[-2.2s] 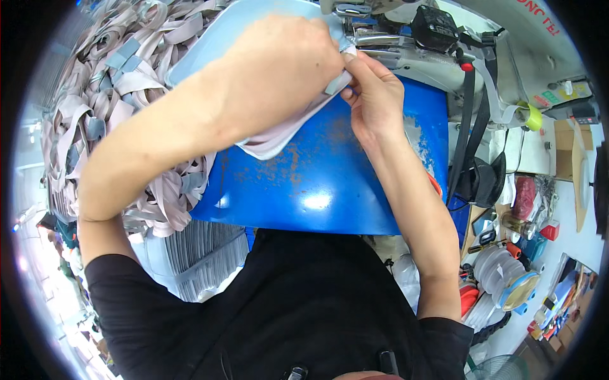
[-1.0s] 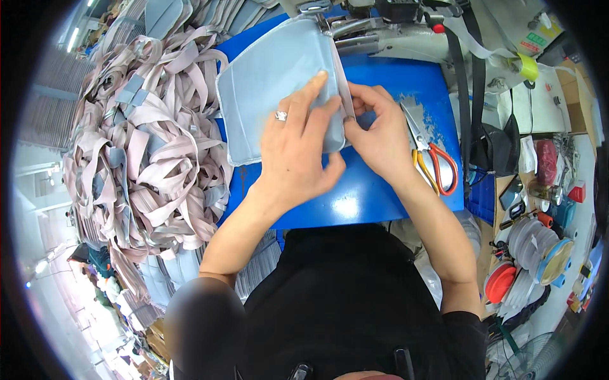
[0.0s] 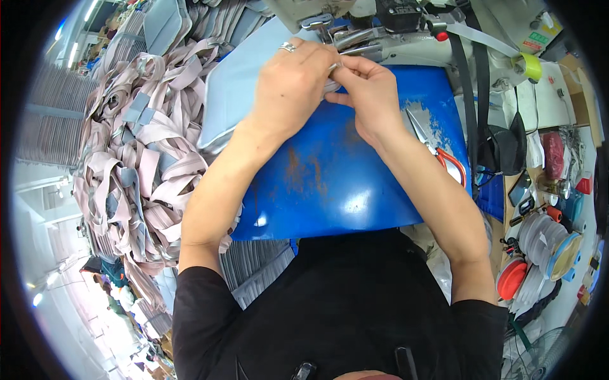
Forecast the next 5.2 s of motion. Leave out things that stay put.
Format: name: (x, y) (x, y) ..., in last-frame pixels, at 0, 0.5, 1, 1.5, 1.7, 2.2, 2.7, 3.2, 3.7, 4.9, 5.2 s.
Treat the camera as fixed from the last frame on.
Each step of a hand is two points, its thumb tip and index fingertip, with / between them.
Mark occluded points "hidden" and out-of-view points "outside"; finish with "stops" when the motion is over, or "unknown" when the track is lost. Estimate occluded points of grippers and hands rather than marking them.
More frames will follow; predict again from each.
light blue fabric pouch: (262, 76) (262, 64) (231, 81) (206, 87) (220, 106) (253, 126) (314, 134) (302, 134) (291, 114) (289, 117) (281, 92)
left hand: (328, 68)/(337, 54) (289, 88)/(323, 62) (299, 70)/(321, 56) (305, 69)/(316, 54) (308, 75)/(318, 58) (326, 83)/(324, 69) (305, 95)/(290, 67) (246, 138)/(240, 119) (230, 113)/(228, 97) (240, 149)/(228, 126) (228, 117)/(219, 98)
right hand: (333, 66)/(328, 62) (329, 79)/(333, 63) (330, 65)/(329, 58) (330, 62)/(329, 61) (330, 62)/(330, 62) (333, 64)/(334, 62) (341, 98)/(346, 84) (349, 84)/(335, 75) (430, 42)/(414, 49) (363, 110)/(346, 94) (351, 76)/(335, 67)

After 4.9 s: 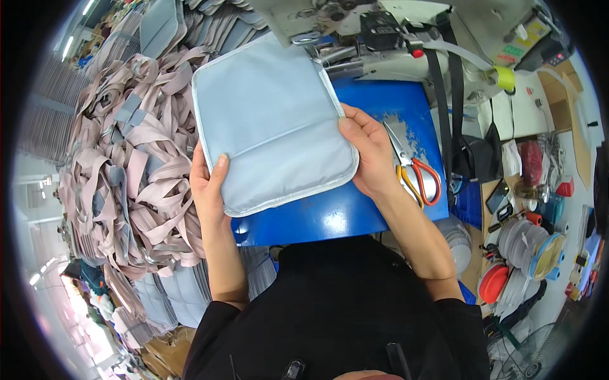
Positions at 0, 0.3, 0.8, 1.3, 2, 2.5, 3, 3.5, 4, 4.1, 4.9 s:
light blue fabric pouch: (273, 126) (263, 103) (259, 71) (260, 92) (257, 110) (259, 109) (183, 43) (110, 57) stops
red and yellow handled scissors: (409, 166) (409, 166) (409, 166) (409, 166) (409, 166) (336, 119) (373, 133) (371, 132) (376, 125) (375, 126) (361, 138)
pink zipper loop: hidden hidden hidden hidden hidden hidden hidden hidden hidden (58, 199) (142, 171)
left hand: (226, 153)/(216, 132) (217, 123)/(209, 104) (210, 87)/(208, 74) (240, 137)/(225, 120) (233, 150)/(225, 138) (232, 146)/(226, 135) (144, 91)/(133, 73) (106, 13)/(104, 12) (53, 196)/(54, 197) (57, 205)/(56, 205) unknown
right hand: (344, 119)/(328, 105) (333, 89)/(319, 79) unknown

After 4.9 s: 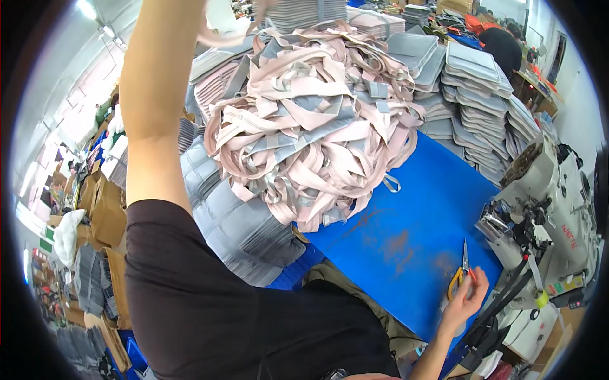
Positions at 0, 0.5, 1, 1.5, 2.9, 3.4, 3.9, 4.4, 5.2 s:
red and yellow handled scissors: (464, 273) (480, 286) stops
pink zipper loop: (367, 141) (436, 232) (420, 249) (457, 247) (436, 231) (439, 235) (462, 240) hidden hidden
blue panel with mesh pocket: hidden hidden (218, 40) (397, 244) (407, 265) (408, 265) (428, 253) (440, 230) (440, 253)
right hand: (467, 279)/(479, 268) (443, 242)/(463, 221) (439, 258)/(446, 237) (455, 250)/(449, 240) (429, 269)/(430, 266) (429, 271)/(430, 268) (451, 260)/(446, 259) (478, 234)/(471, 230) (463, 263)/(459, 260)

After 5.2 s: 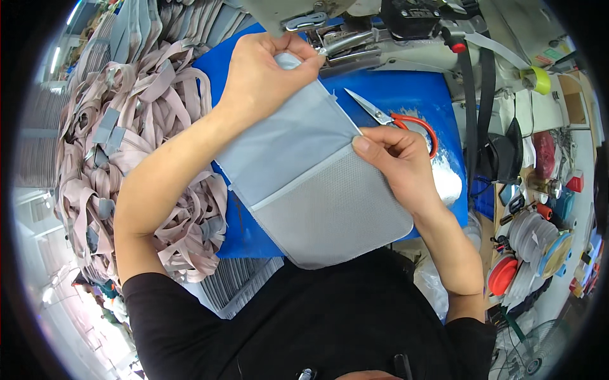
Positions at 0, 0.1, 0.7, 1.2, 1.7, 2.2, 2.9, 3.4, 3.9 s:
pink zipper loop: hidden hidden (308, 112) hidden hidden hidden (335, 176) (328, 167) (319, 140)
blue panel with mesh pocket: (309, 171) (309, 171) (295, 179) (277, 157) (276, 139) (277, 115) (285, 99) (247, 71) (278, 52)
left hand: (319, 62)/(306, 65) (318, 62)/(305, 64) (269, 87)/(259, 87) (275, 46)/(291, 19) (277, 28)/(293, 8) (304, 12)/outside (277, 164)/(311, 123) (243, 132)/(312, 97) (253, 84)/(282, 56)
right hand: (358, 144)/(352, 138) (356, 145)/(351, 138) (331, 147)/(328, 141) (324, 107)/(316, 103) (326, 82)/(317, 80) (328, 69)/(322, 69) (344, 120)/(326, 115) (332, 102)/(318, 85) (320, 76)/(311, 73)

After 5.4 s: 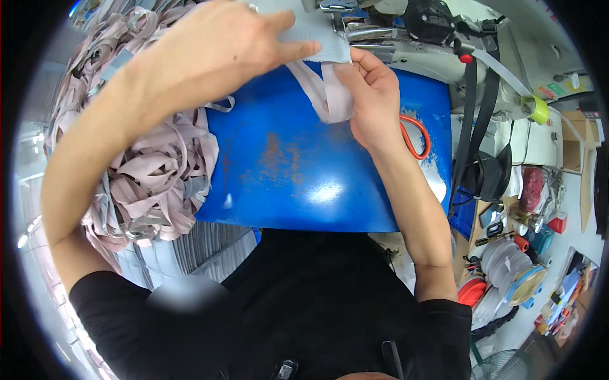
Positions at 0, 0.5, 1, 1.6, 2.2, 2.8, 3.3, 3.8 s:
pink zipper loop: (331, 100) (332, 99) (329, 127) (325, 164) (303, 93) (345, 140) (342, 114) (324, 98)
blue panel with mesh pocket: (300, 28) (221, 114) (319, 129) (286, 84) (312, 40) (265, 107) (288, 86) (298, 69)
left hand: (254, 54)/(313, 42) (294, 81)/(298, 60) (340, 147)/(363, 104) (267, 148)/(332, 128) (259, 48)/(312, 34) (329, 82)/(324, 78) (302, 142)/(330, 103) (278, 116)/(299, 85)
right hand: (339, 63)/(331, 51) (336, 60)/(329, 51) (347, 73)/(339, 59) (355, 109)/(341, 89) (343, 57)/(335, 47) (344, 63)/(339, 55) (344, 154)/(340, 132) (327, 103)/(341, 93)

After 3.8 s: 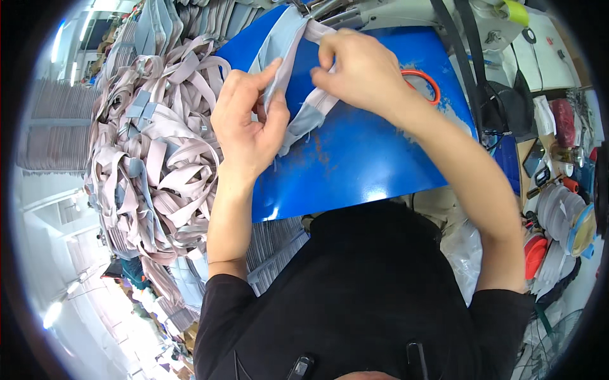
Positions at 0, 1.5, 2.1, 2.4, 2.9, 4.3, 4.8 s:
pink zipper loop: (314, 71) (306, 53) (305, 59) (313, 48) hidden hidden hidden
blue panel with mesh pocket: (278, 52) (268, 32) (263, 82) (262, 100) (277, 96) (307, 96) (289, 89)
left hand: (277, 95)/(282, 63) (279, 61)/(290, 24) (271, 47)/(300, 28) (283, 46)/(301, 26) (300, 48)/(306, 27) (304, 51)/(314, 26) (236, 100)/(220, 81)
right hand: (322, 77)/(334, 67) (312, 27)/(314, 29) (318, 46)/(316, 39) (316, 35)/(316, 33) (318, 32)/(318, 33) (327, 40)/(314, 38) (380, 10)/(361, 21)

